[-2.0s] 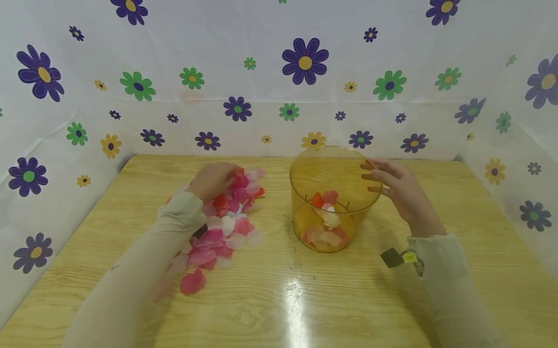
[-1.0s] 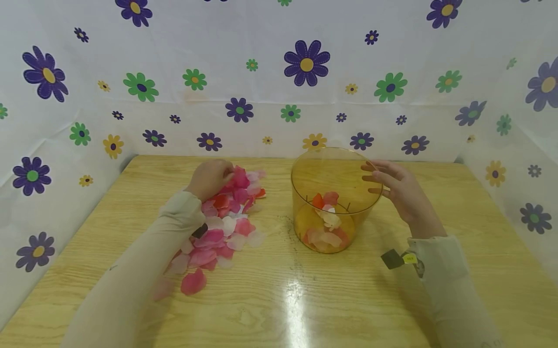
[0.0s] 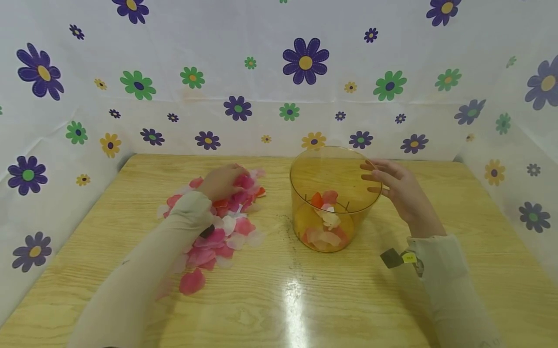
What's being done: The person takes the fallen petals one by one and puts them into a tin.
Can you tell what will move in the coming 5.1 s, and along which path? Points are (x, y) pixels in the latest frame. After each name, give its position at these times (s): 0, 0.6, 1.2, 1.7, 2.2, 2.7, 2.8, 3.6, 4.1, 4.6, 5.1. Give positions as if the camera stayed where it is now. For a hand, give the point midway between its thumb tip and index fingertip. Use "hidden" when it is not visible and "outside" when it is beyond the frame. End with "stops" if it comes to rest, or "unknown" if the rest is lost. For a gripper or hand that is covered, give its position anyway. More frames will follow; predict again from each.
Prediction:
thin pale pink petal: hidden (235, 173) (300, 161) (331, 208) stops
left hand: (241, 183) (231, 175) (290, 163) (314, 178) (253, 168) (207, 179) (206, 179) (212, 184) stops

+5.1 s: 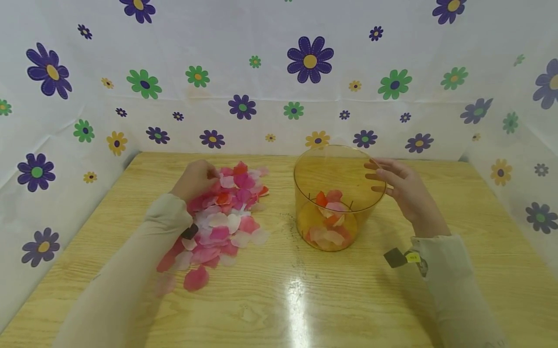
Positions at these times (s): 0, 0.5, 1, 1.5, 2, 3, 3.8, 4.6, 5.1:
coral pink petal: (215, 179) (247, 162) (315, 176) (325, 223) stops
left hand: (215, 179) (246, 158) (311, 169) (306, 166) (244, 182) (219, 200) (219, 192) (226, 197) (233, 200)

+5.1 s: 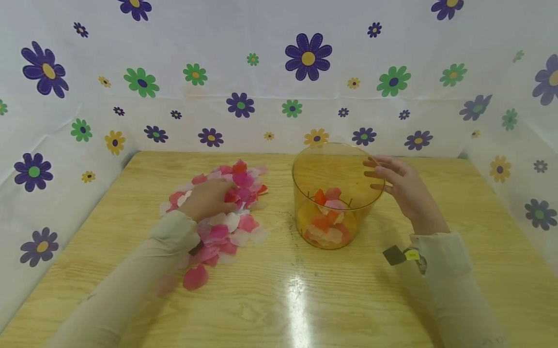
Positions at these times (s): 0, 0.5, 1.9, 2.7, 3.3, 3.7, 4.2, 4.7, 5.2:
rose red petal: (231, 195) (222, 181) (225, 168) (335, 143) (329, 212) stops
left hand: (231, 199) (220, 180) (220, 171) (321, 147) (323, 170) (280, 164) (215, 178) (211, 201) (218, 207)

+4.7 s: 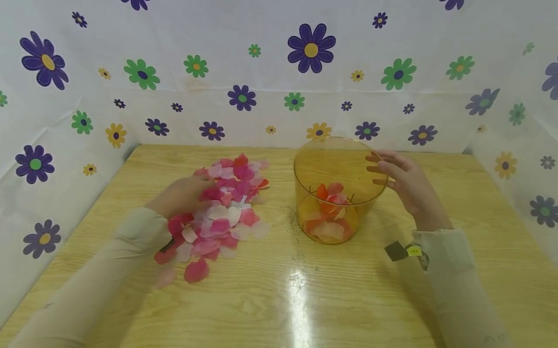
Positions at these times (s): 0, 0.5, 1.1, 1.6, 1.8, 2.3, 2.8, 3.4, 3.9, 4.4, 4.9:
pink petal: hidden hidden (218, 188) (222, 172) (235, 161) (309, 155) (319, 228) stops
left hand: (212, 195) (219, 201) (217, 195) (217, 180) (231, 167) (303, 158) (320, 175) (248, 167) (215, 198) (209, 199) (208, 198)

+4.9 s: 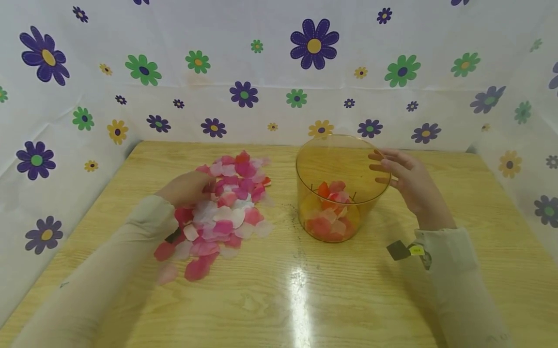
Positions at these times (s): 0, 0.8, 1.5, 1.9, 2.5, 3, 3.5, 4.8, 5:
small pale pink petal: hidden (214, 171) (223, 156) (300, 139) hidden hidden hidden hidden hidden
left hand: (210, 195) (209, 181) (222, 159) (285, 144) (307, 154) (276, 150) (243, 157) (227, 169) (226, 169)

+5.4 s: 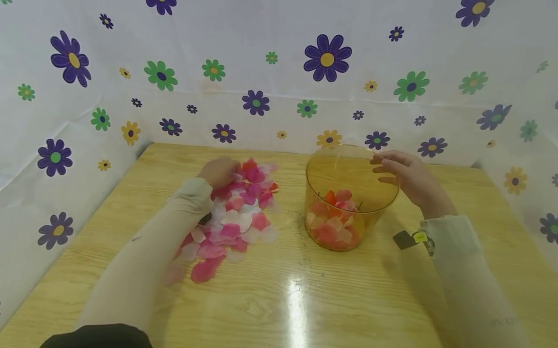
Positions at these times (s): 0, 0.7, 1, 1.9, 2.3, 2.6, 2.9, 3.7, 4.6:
light pink petal cluster: hidden (233, 170) (233, 169) (229, 155) (255, 141) (293, 145) (336, 162) (332, 203) (332, 203)
left hand: (234, 175) (229, 169) (228, 168) (229, 152) (254, 138) (289, 143) (329, 161) (330, 165) (241, 198)

